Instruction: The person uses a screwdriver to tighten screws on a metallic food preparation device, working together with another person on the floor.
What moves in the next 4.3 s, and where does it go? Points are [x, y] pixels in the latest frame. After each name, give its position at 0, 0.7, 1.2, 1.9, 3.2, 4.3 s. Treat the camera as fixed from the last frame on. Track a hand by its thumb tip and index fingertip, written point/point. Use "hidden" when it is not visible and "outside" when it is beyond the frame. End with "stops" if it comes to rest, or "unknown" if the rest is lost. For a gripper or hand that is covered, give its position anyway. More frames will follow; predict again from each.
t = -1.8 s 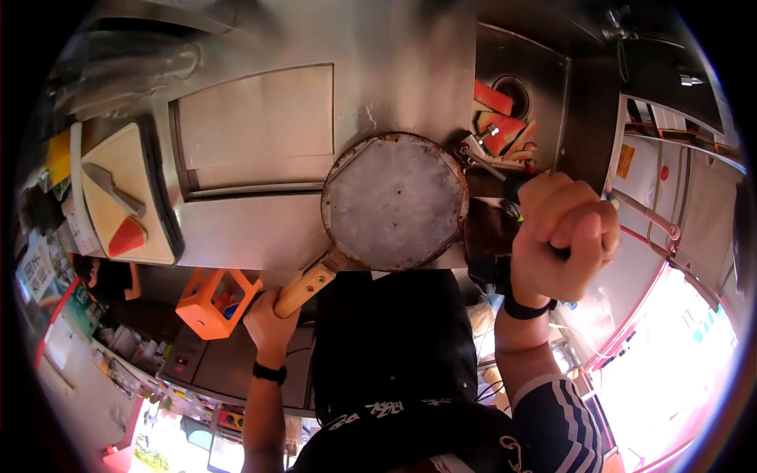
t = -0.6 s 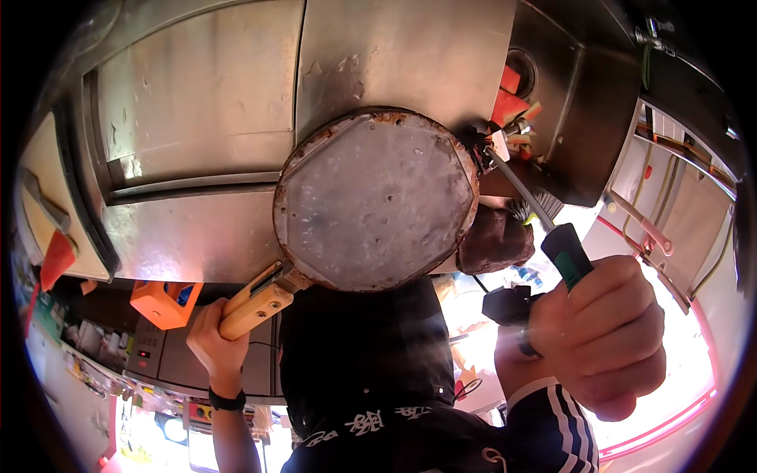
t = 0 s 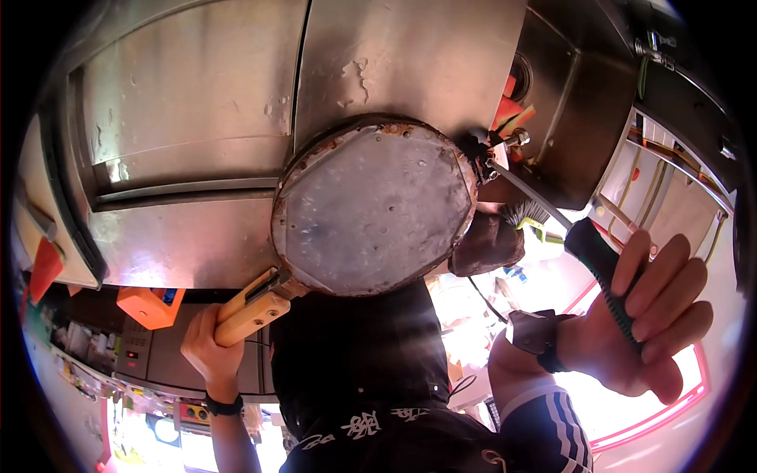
green and black screwdriver: [591, 248] [591, 262] [596, 234] [590, 244] [598, 238] [605, 231]
right hand: [656, 421]/[641, 355] [619, 437]/[617, 377] [638, 436]/[647, 357] [649, 415]/[671, 336] [652, 408]/[684, 336] [691, 373]/[685, 298]

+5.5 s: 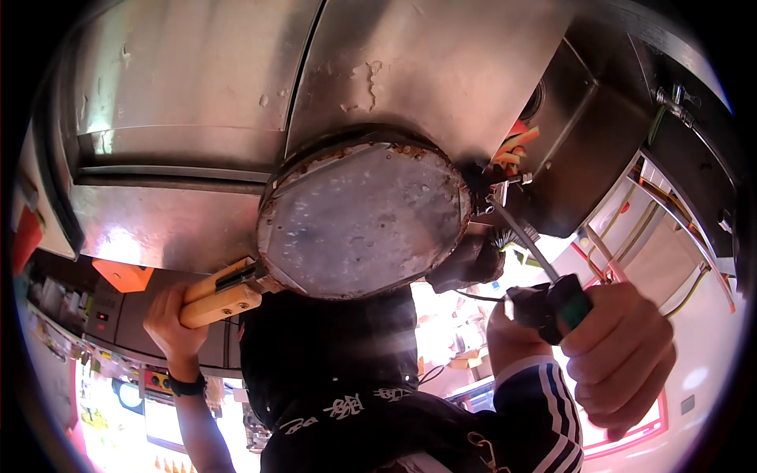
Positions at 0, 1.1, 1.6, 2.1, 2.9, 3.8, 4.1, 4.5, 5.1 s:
round metal waffle iron with wooden handle: [363, 216] [351, 204] [477, 290] [488, 301] [368, 224] [344, 207] [343, 204] [345, 205] [354, 209]
green and black screwdriver: [569, 300] [577, 317] [555, 371] [542, 373] [484, 303] [553, 382] [564, 327] [567, 308] [560, 318]
left hand: [202, 297]/[186, 285] [196, 307]/[190, 270] [165, 369]/[135, 348] [191, 385]/[164, 353] [262, 337]/[263, 308] [246, 317]/[248, 296] [251, 302]/[238, 288] [247, 306]/[236, 291] [252, 309]/[241, 292]
right hand: [594, 431]/[589, 398] [630, 355]/[602, 364] [584, 383]/[565, 385] [574, 373]/[554, 378] [473, 287]/[485, 282] [606, 398]/[579, 399] [639, 365]/[597, 375] [656, 365]/[606, 380] [636, 382]/[588, 373]

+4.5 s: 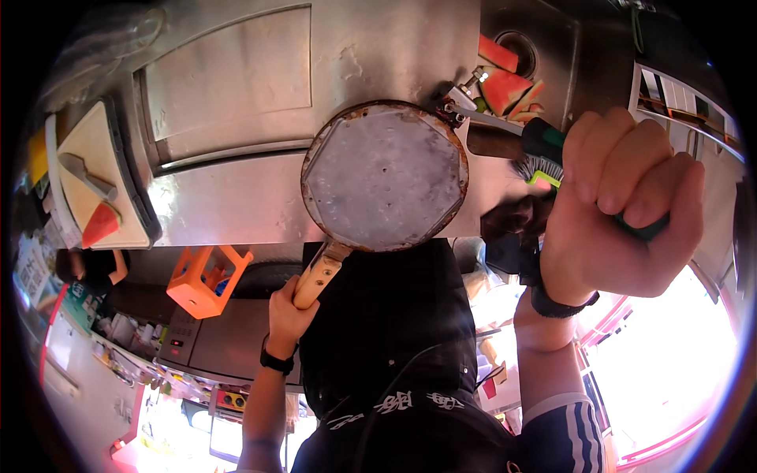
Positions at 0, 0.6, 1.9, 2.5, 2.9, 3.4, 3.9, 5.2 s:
round metal waffle iron with wooden handle: [384, 176] [392, 177] [303, 232] [303, 232] hidden hidden hidden hidden
green and black screwdriver: [544, 140] [507, 119] [436, 433] [139, 336] [112, 302] [113, 260] [116, 220] [115, 211]
left hand: [314, 295]/[303, 281] [318, 296]/[307, 281] [258, 270]/[222, 256] [151, 337]/[153, 328] [114, 308]/[118, 305] [114, 261]/[114, 262] [118, 223]/[113, 217] [120, 216]/[117, 216]
right hand: [693, 172]/[648, 225] [644, 149]/[600, 192] outside/[486, 468] [121, 334]/[129, 339] [91, 292]/[96, 291] [96, 210]/[97, 207] [99, 202]/[101, 200] [101, 201]/[101, 201]

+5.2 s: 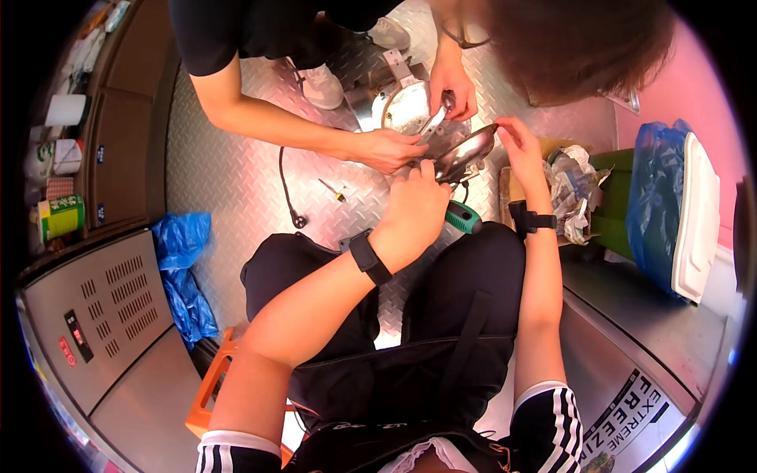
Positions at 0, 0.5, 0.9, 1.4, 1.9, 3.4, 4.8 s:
right hand: [499, 127]/[496, 121] [503, 128]/[502, 118] [511, 137]/[516, 124] [514, 138]/[519, 124] [512, 138]/[518, 123] [503, 133]/[500, 118] [503, 133]/[500, 118]

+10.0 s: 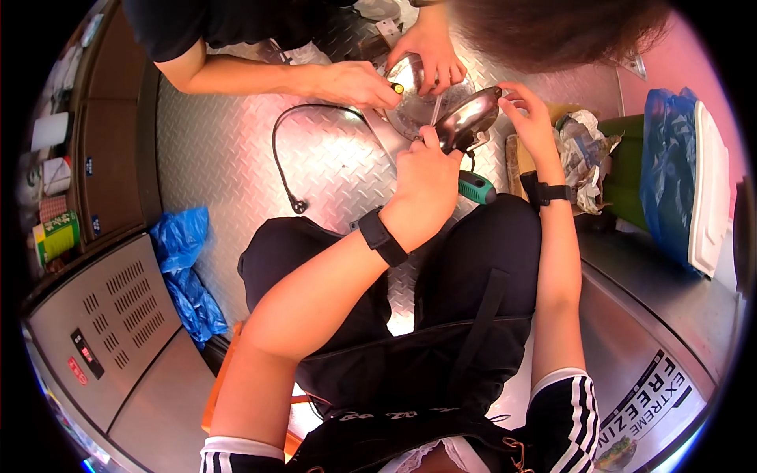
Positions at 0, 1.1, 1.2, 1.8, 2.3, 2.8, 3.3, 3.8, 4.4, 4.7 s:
green and black screwdriver: [473, 187] [426, 135] [396, 126] [402, 145] [411, 148] [442, 159] [448, 162] stops
left hand: [442, 182]/[442, 156] [425, 148]/[418, 125] [407, 137]/[397, 116] [404, 167]/[393, 147] [407, 165]/[400, 144] [431, 164]/[428, 141] [435, 170]/[434, 147] stops

